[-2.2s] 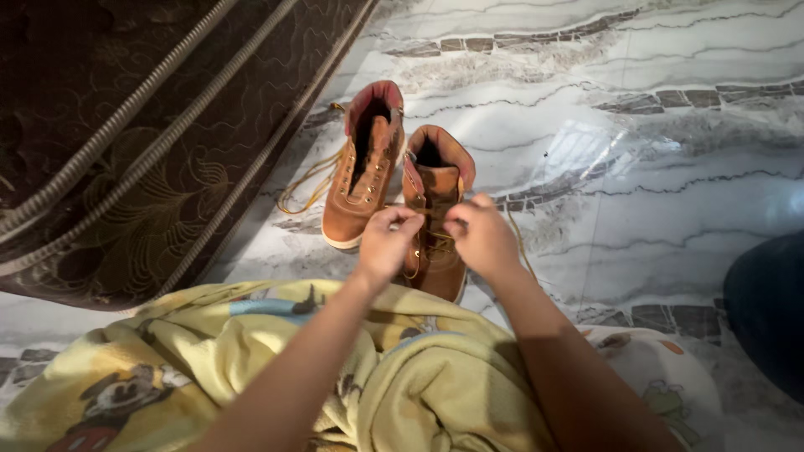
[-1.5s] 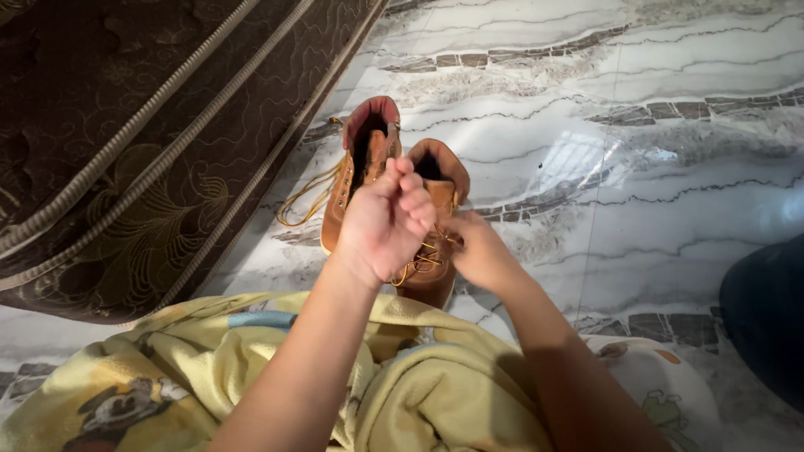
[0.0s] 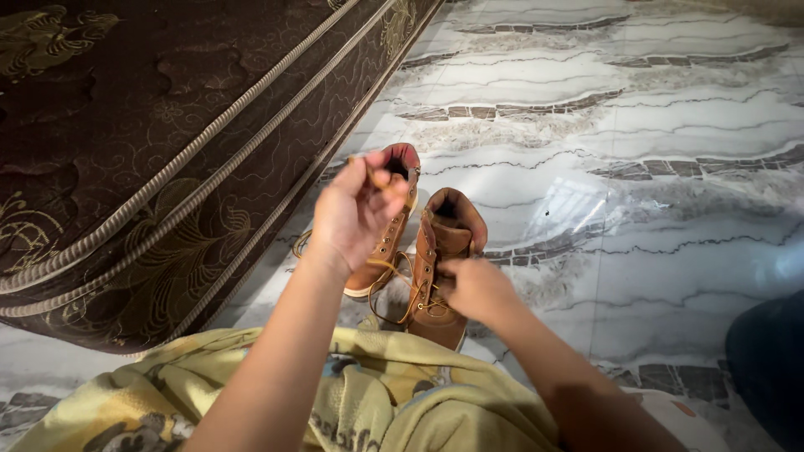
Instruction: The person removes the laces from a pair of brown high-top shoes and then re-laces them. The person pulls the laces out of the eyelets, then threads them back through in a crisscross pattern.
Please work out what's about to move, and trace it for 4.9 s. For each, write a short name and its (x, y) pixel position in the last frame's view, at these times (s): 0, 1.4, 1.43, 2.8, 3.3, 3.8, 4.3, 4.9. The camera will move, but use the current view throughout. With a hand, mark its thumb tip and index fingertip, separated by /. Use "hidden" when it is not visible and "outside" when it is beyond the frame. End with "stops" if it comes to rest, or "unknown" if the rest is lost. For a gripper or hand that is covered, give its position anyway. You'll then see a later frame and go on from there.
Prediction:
yellow-brown shoelace: (397, 276) (414, 294) (414, 294) (438, 296) (436, 290) (478, 289) (462, 290) (452, 297)
left hand: (352, 161)/(376, 160) (456, 284)/(460, 298) (454, 284)/(458, 296) (430, 288)/(427, 277) (390, 200)/(369, 183) (448, 298)/(449, 269) (446, 309)/(448, 270) (443, 310)/(417, 280)
right hand: (444, 291)/(443, 273) (462, 310)/(456, 310) (462, 307)/(459, 306) (450, 298)/(454, 290) (454, 289)/(459, 283) (514, 290)/(519, 289) (467, 291)/(466, 289) (454, 291)/(451, 281)

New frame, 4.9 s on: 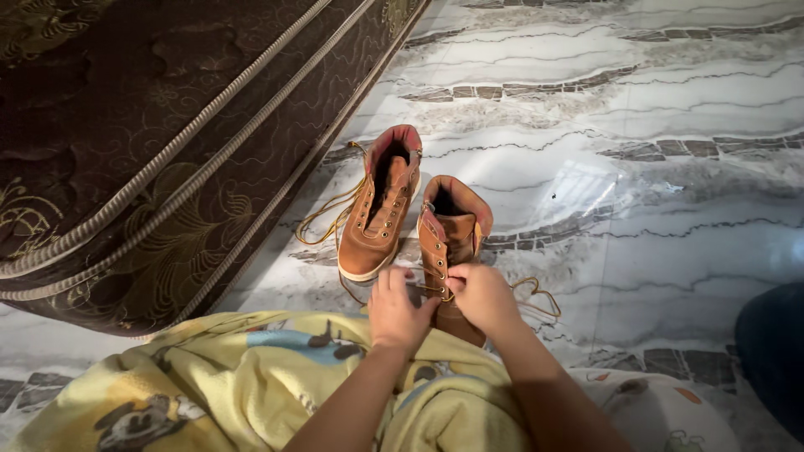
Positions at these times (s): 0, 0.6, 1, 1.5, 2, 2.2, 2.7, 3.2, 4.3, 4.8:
brown high-top shoe: (454, 255) (452, 255) (446, 254) (449, 254) (442, 256) (439, 252) (442, 246) (442, 260) (427, 264) (427, 264)
yellow-brown shoelace: (446, 289) (463, 283) (469, 287) (528, 293) (441, 281) (438, 287) (395, 285) (427, 293) (415, 234) (426, 245)
left hand: (436, 302)/(410, 271) (447, 295)/(412, 267) (443, 301)/(446, 292) (448, 287)/(441, 285) (428, 292)/(428, 286) (431, 300)/(429, 289) (436, 308)/(444, 297) (415, 301)/(415, 285) (437, 314)/(426, 254) (429, 280)/(435, 281)
right hand: (448, 282)/(445, 272) (491, 285)/(479, 270) (502, 251)/(506, 234) (460, 272)/(475, 261) (461, 273)/(474, 248) (449, 293)/(445, 266) (402, 304)/(412, 297) (436, 293)/(440, 291) (444, 270)/(446, 275) (463, 268)/(442, 257)

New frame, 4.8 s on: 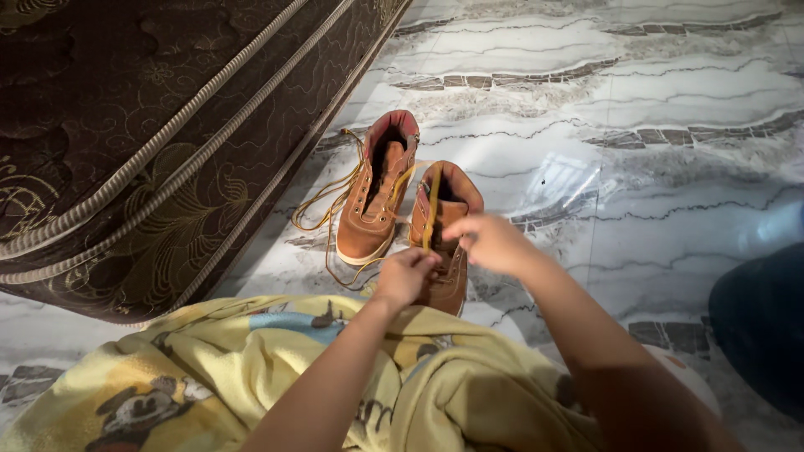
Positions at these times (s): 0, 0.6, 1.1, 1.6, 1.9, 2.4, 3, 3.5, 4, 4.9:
brown high-top shoe: (443, 236) (442, 226) (434, 235) (439, 248) (443, 244) (448, 241) (455, 246) (457, 233) (469, 242) (460, 230)
yellow-brown shoelace: (430, 226) (417, 212) (400, 252) (452, 286) (456, 279) (446, 282) (480, 263) (479, 257) (485, 259) (438, 259)
left hand: (432, 260)/(437, 261) (396, 190)/(408, 187) (413, 280)/(416, 263) (443, 286)/(453, 269) (428, 278)/(453, 262) (427, 283)/(450, 265) (468, 287)/(463, 280) (466, 276)/(478, 253) (439, 249)/(455, 253) (452, 292)/(429, 271)
right hand: (466, 246)/(446, 237) (439, 268)/(439, 250) (440, 281)/(441, 280) (464, 287)/(467, 282) (467, 278)/(468, 278) (461, 293)/(464, 277) (493, 253)/(491, 253) (459, 276)/(458, 279) (520, 257)/(517, 273) (452, 276)/(454, 271)

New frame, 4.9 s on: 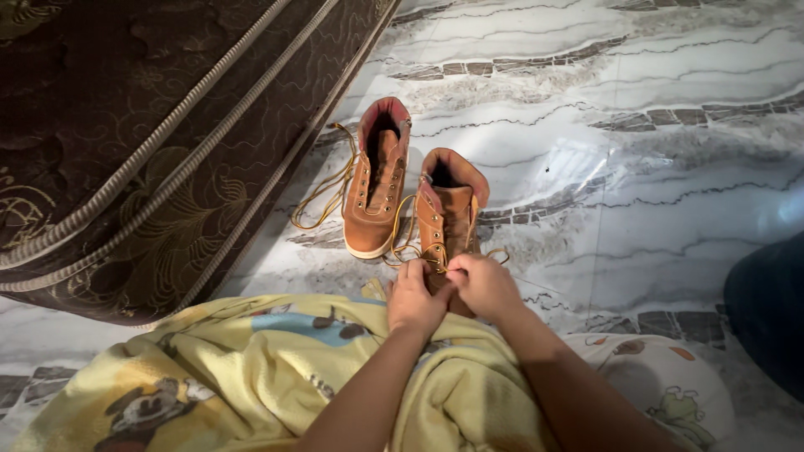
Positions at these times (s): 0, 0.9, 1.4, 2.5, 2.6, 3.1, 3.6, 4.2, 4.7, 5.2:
yellow-brown shoelace: (436, 257) (433, 259) (435, 263) (464, 263) (456, 261) (471, 258) (471, 260) (458, 267) (455, 266) (486, 263)
left hand: (451, 290)/(427, 269) (411, 257)/(410, 255) (430, 217)/(425, 205) (451, 287)/(445, 258) (449, 286)/(445, 257) (451, 285)/(446, 256) (457, 286)/(451, 257) (435, 274)/(434, 260) (445, 275)/(443, 261) (460, 279)/(462, 252)
right hand: (451, 274)/(453, 269) (447, 275)/(450, 265) (446, 268)/(450, 263) (485, 254)/(480, 241) (458, 269)/(454, 250) (493, 249)/(491, 232) (482, 255)/(488, 255) (466, 265)/(463, 258) (468, 270)/(465, 267) (499, 260)/(495, 260)

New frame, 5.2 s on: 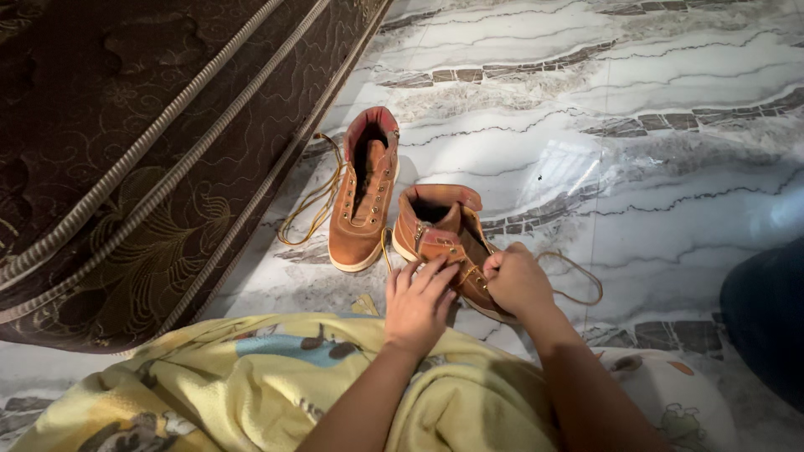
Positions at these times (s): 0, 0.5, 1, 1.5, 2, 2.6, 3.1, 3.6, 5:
brown high-top shoe: (452, 249) (458, 235) (461, 236) (452, 236) (445, 236) (446, 227) (444, 234) (443, 234) (439, 242)
yellow-brown shoelace: (480, 276) (462, 272) (491, 268) (501, 256) (521, 257) (503, 264) (447, 272) (433, 270) (427, 242)
left hand: (453, 296)/(454, 268) (444, 281)/(455, 259) (465, 284)/(459, 269) (456, 282)/(455, 274) (440, 284)/(440, 274) (443, 285)/(439, 275) (417, 277)/(424, 279) (439, 311)/(418, 273) (445, 313)/(431, 283)
right hand: (493, 273)/(489, 273) (474, 268)/(473, 269) (490, 277)/(497, 255) (477, 288)/(484, 270) (482, 283)/(489, 271) (437, 311)/(451, 263) (458, 306)/(456, 267) (446, 294)/(447, 286) (397, 214)/(405, 225)

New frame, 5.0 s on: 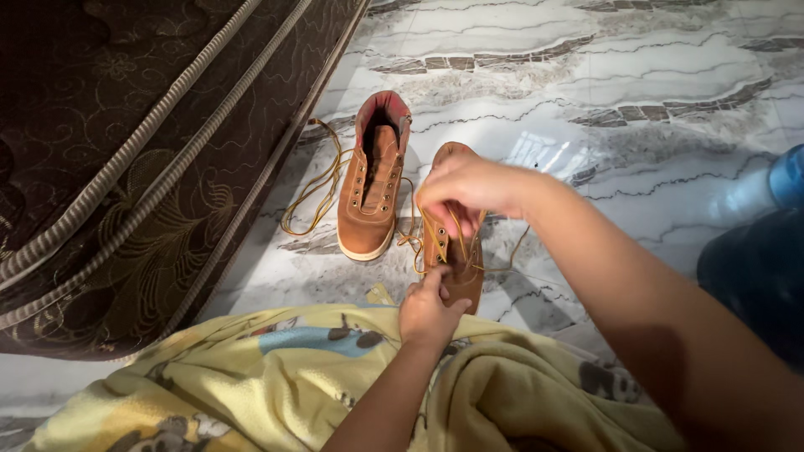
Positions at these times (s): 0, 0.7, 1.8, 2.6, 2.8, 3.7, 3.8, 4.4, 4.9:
yellow-brown shoelace: (443, 236) (395, 219) (404, 249) (377, 276) (379, 292) (388, 268) (398, 276) (448, 281) (435, 274)
left hand: (466, 306)/(449, 277) (421, 200)/(439, 201) (459, 282)/(453, 262) (439, 265)/(435, 258) (439, 263)/(435, 258) (369, 171)/(392, 172) (348, 167)/(375, 163) (446, 277)/(435, 278) (442, 257)/(417, 257)
right hand: (432, 206)/(439, 218) (470, 262)/(451, 249) (456, 263)/(459, 262) (474, 283)/(452, 267) (473, 281)/(459, 273) (465, 282)/(464, 269) (477, 290)/(469, 281) (457, 282)/(463, 277) (448, 279)/(457, 270)

